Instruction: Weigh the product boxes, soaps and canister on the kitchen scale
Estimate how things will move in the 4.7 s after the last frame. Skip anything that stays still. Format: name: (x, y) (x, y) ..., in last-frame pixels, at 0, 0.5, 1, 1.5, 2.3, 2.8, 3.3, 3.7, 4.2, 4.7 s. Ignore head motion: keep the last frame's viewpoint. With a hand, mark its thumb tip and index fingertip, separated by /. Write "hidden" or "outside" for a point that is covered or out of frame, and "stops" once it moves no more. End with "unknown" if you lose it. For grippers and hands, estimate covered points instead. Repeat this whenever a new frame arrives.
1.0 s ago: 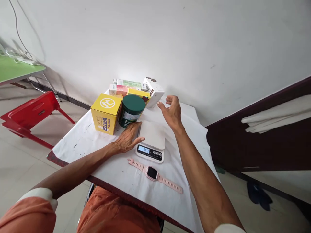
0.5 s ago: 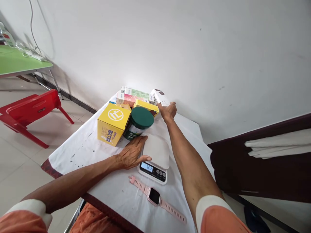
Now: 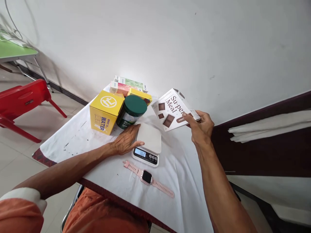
white Super Meal box: (174, 111) (167, 133) (166, 133) (168, 132) (202, 134) (198, 112) (200, 114) stops
green canister: (131, 112) (131, 112) (131, 112) (131, 112) (131, 112) (131, 112) (131, 112) (131, 112) (130, 111) (162, 102)
left hand: (144, 142)/(142, 126) (142, 141)/(140, 124) (142, 140)/(141, 125) (142, 138)/(139, 124) (143, 138)/(140, 125) (142, 138)/(140, 125) (142, 140)/(140, 125) (143, 140)/(142, 125) (144, 141)/(141, 129) (141, 136)/(141, 126)
right hand: (183, 113)/(191, 111) (175, 144)/(185, 131) (208, 154)/(193, 150) (168, 149)/(179, 137) (190, 140)/(203, 146) (186, 120)/(198, 122) (188, 123)/(201, 126) (155, 109)/(169, 98) (123, 112)/(138, 97) (161, 99)/(181, 85)

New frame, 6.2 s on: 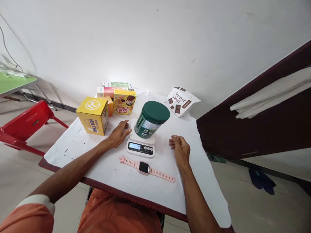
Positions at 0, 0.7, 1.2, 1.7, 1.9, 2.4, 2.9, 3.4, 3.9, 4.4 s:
green canister: (151, 120) (151, 120) (166, 115) (168, 103) (168, 100) (167, 98) (163, 99) stops
yellow chocolate snack box: (124, 103) (124, 103) (124, 103) (124, 103) (124, 103) (124, 103) (123, 102) (136, 92) (152, 124) (153, 123)
right hand: (174, 135)/(171, 139) (159, 128)/(174, 112) (159, 115)/(178, 105) unknown

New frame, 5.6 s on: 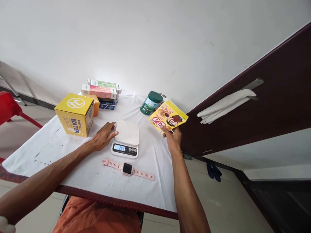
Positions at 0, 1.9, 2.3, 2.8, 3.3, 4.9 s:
yellow chocolate snack box: (168, 118) hidden (159, 109) stops
yellow WATER box: (76, 115) (133, 108) (137, 121) (135, 120) (135, 120) (175, 128)
right hand: (160, 126)/(165, 124) (130, 113)/(146, 100) (134, 124)/(150, 112) (142, 129)/(157, 113) (159, 137)/(159, 139) (170, 129)/(183, 132)

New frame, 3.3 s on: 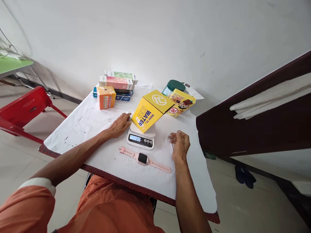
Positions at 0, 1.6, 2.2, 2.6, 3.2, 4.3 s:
yellow WATER box: (152, 111) (199, 121) (194, 110) stops
orange soap pack: (106, 97) (106, 97) (106, 97) (107, 96) (108, 100) (156, 113)
left hand: (130, 121)/(132, 115) (131, 121)/(133, 115) (127, 115)/(124, 99) (112, 98)/(96, 82) (113, 99)/(101, 89) (158, 111)/(151, 97)
right hand: (178, 130)/(178, 132) (192, 122)/(210, 125) (175, 125)/(194, 125) (176, 128)/(184, 128) (176, 128)/(183, 127) (176, 127)/(183, 125)

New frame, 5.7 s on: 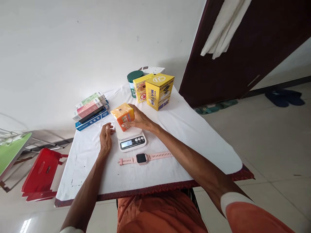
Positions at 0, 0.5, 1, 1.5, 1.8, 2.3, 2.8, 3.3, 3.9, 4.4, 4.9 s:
orange soap pack: (123, 116) (149, 113) (166, 105) stops
pink toothpaste box: (88, 109) (88, 109) (88, 109) (88, 109) (88, 109) (89, 110) (87, 111) (117, 122) (126, 125) (128, 125) (133, 121)
left hand: (107, 126)/(112, 125) (107, 126)/(113, 125) (108, 126)/(114, 126) (93, 126)/(84, 121) (87, 125)/(66, 124) (89, 117)/(74, 112) (83, 119)/(75, 116) (111, 130)/(104, 124) (116, 134)/(106, 120) (123, 132)/(117, 123) (127, 130)/(119, 120)
right hand: (122, 126)/(123, 107) (145, 120)/(152, 110) (160, 109)/(172, 102) unknown

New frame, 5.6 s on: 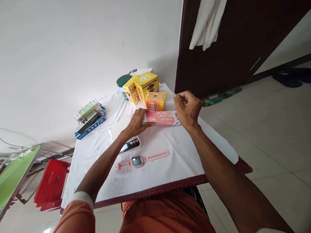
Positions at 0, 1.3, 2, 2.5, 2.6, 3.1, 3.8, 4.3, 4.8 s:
black and white R&O box: (88, 124) (89, 122) (124, 126) (121, 128) (121, 128) (121, 128) (124, 125) (160, 110) (161, 112)
left hand: (154, 124)/(149, 113) (88, 130)/(82, 129) (120, 134)/(115, 129) (119, 136)/(110, 123) (120, 136)/(110, 121) (120, 134)/(111, 122) (120, 131)/(117, 124) (154, 117)/(151, 108) (148, 119)/(151, 108)
right hand: (174, 95)/(175, 101) (153, 115)/(156, 117) (153, 114)/(156, 117) (149, 117)/(151, 121) (147, 119)/(149, 123) (147, 119)/(148, 122) (146, 130)/(147, 133) (145, 130)/(143, 127) (148, 128)/(148, 127)

